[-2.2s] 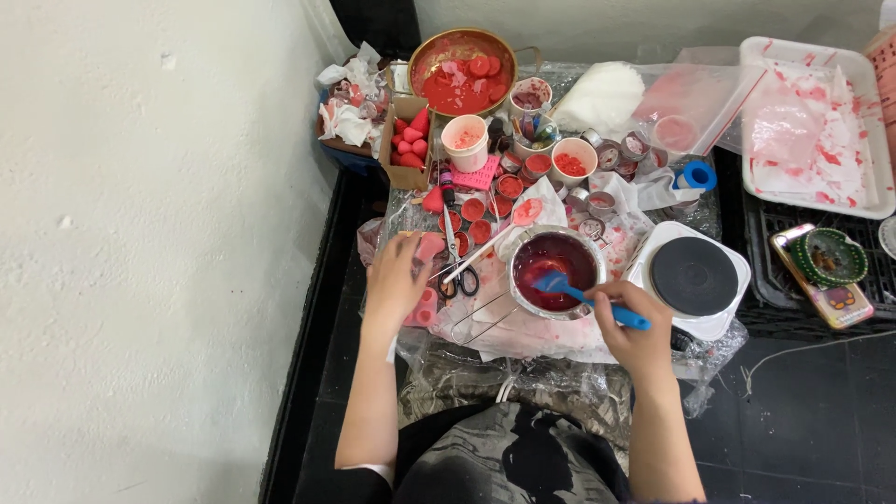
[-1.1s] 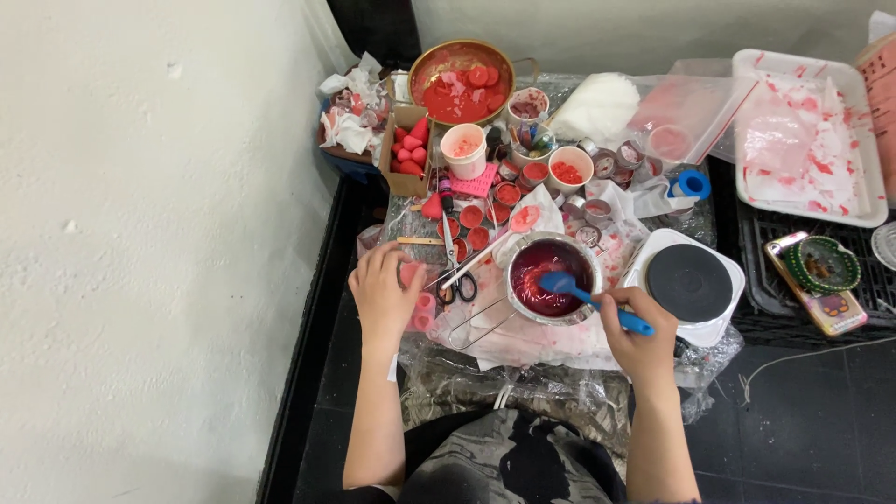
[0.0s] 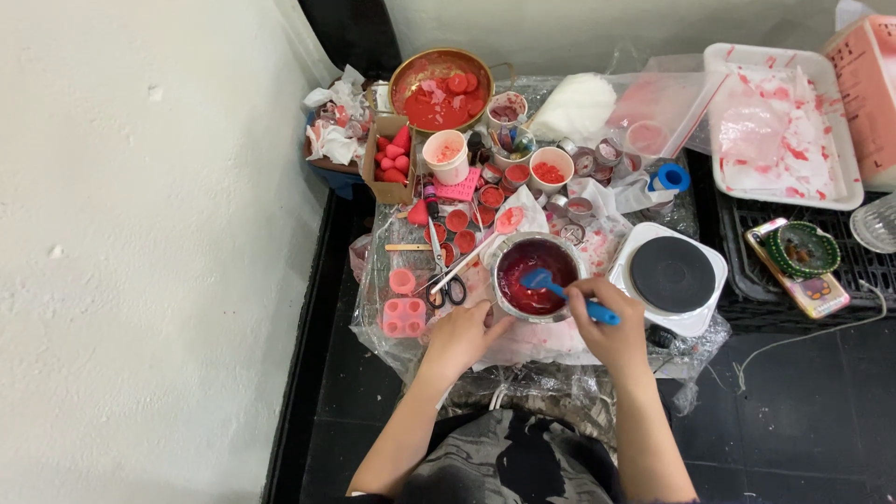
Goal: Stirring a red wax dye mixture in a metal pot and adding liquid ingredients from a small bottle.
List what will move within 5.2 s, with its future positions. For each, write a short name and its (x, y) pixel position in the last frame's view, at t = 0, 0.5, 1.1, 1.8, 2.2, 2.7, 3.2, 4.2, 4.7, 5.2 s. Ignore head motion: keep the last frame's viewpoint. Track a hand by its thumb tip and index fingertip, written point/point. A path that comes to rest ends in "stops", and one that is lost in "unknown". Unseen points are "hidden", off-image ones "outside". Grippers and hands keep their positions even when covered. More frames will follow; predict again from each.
blue silicone spatula: (568, 295) (563, 299) (567, 290) (568, 302) (581, 283) (567, 294) (565, 274) (571, 284) (576, 279) (590, 280)
right hand: (574, 290)/(573, 289) (571, 289)/(569, 290) (574, 284)/(571, 285) (575, 287)/(572, 292) (585, 267)/(587, 272) (571, 269)/(570, 285) (571, 253)/(564, 268) (580, 260)/(571, 274) (587, 261)/(577, 270) (605, 253)/(588, 271)

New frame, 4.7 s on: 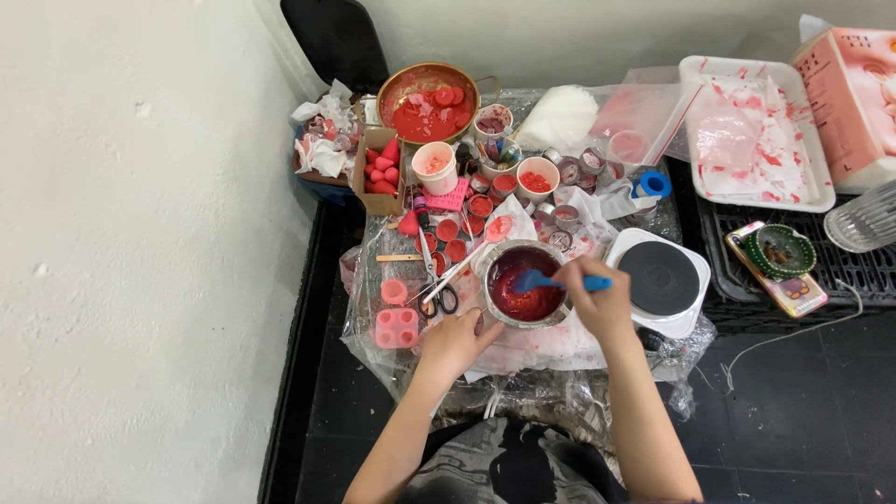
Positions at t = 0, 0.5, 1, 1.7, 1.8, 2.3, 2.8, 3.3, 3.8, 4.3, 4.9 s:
right hand: (572, 265)/(562, 274) (589, 256)/(573, 274) (580, 268)/(570, 285) (562, 267)/(555, 280) (575, 262)/(565, 281) (569, 263)/(558, 280) (561, 267)/(557, 281) (567, 266)/(558, 279) (563, 262)/(555, 275) (568, 259)/(562, 270) (562, 262)/(557, 278)

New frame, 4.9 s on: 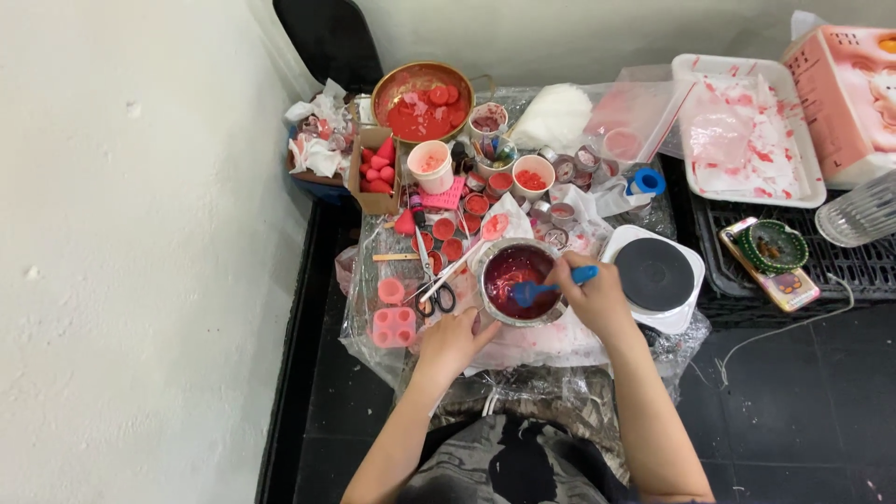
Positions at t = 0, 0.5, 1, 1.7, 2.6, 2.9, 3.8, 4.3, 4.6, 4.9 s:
blue silicone spatula: (554, 286) (574, 279) (581, 302) (553, 291) (553, 291) (556, 288) (558, 291) (592, 272) (569, 257) (544, 250)
right hand: (558, 262)/(553, 277) (573, 275)/(576, 272) (574, 302)/(591, 303) (550, 284)/(562, 292) (554, 274)/(561, 285) (559, 268)/(566, 283) (562, 268)/(567, 284) (596, 272)/(610, 262) (570, 257)/(576, 246) (552, 251)/(551, 241)

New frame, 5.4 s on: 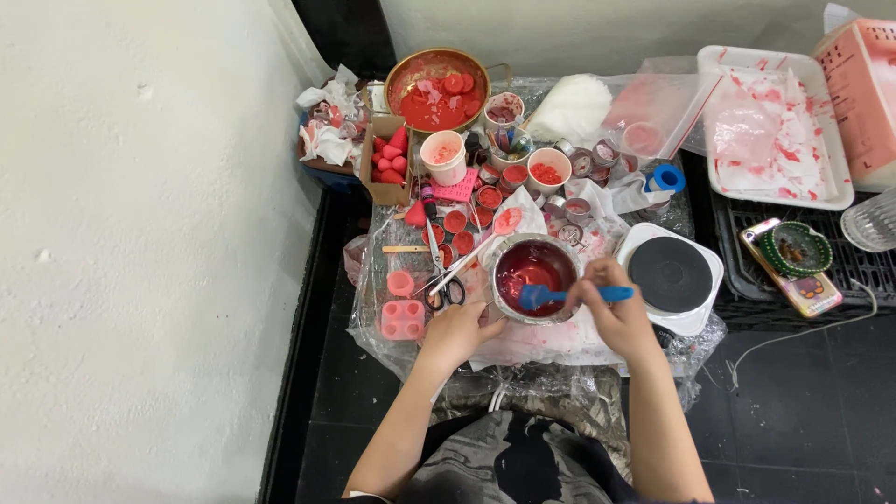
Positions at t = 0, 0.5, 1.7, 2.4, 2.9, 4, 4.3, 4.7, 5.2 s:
blue silicone spatula: (575, 295) (583, 291) (579, 280) (574, 286) (606, 278) (583, 287) (583, 294) (578, 282) (587, 281)
right hand: (583, 283)/(585, 279) (598, 265)/(593, 281) (588, 262)/(583, 273) (583, 261)/(579, 276) (614, 260)/(615, 266) (590, 267)/(581, 282) (595, 268)/(582, 284) (588, 264)/(576, 275) (599, 261)/(586, 274)

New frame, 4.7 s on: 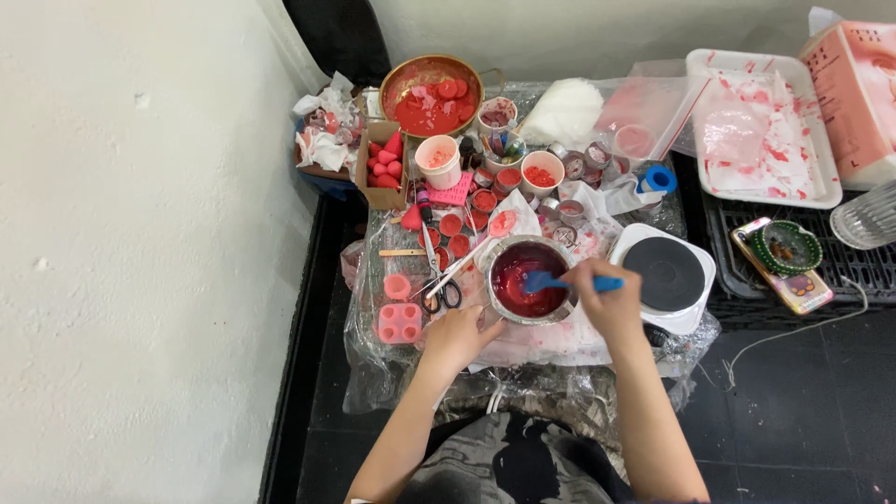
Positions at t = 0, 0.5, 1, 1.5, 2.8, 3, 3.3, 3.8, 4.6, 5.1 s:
right hand: (581, 265)/(569, 275) (591, 262)/(579, 275) (593, 259)/(578, 278) (585, 258)/(574, 274) (579, 245)/(570, 261) (578, 249)/(570, 268) (573, 248)/(566, 263) (570, 244)/(565, 259) (561, 250)/(556, 265) (594, 256)/(582, 271)

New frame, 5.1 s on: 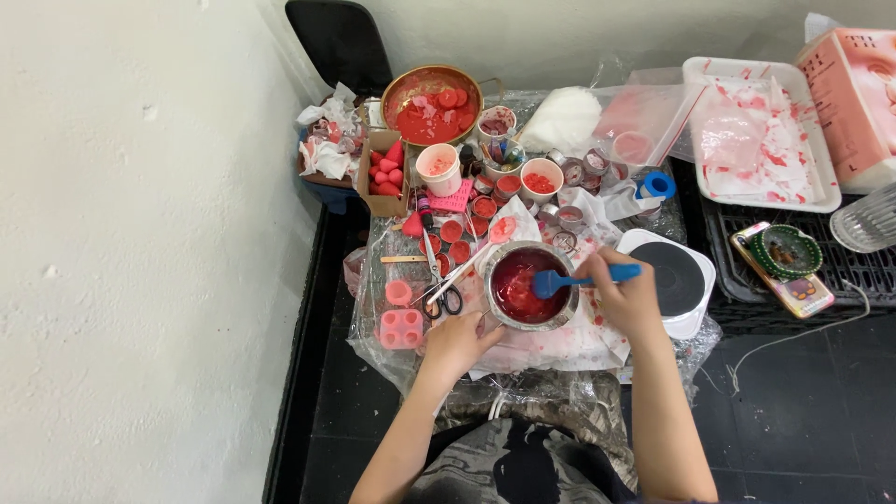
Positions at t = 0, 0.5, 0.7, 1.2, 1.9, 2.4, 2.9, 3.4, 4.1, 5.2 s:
blue silicone spatula: (585, 280) (608, 293) (605, 294) (597, 298) (567, 320) (582, 300) (567, 292) (568, 295) (569, 302) (567, 274)
left hand: (501, 333)/(475, 336) (501, 335)/(475, 335) (501, 334)/(476, 335) (503, 335)/(478, 334) (509, 338)/(484, 331) (508, 338)/(483, 330) (508, 337)/(483, 333) (510, 336)/(483, 335) (490, 321)/(475, 304) (499, 332)/(491, 298)
right hand: (594, 259)/(582, 273) (613, 305)/(619, 292) (608, 307)/(611, 299) (595, 306)/(596, 296) (565, 317)/(569, 315) (574, 289)/(582, 293) (558, 291)/(565, 287) (562, 288)/(565, 287) (569, 290)/(569, 294) (562, 262)/(567, 265)

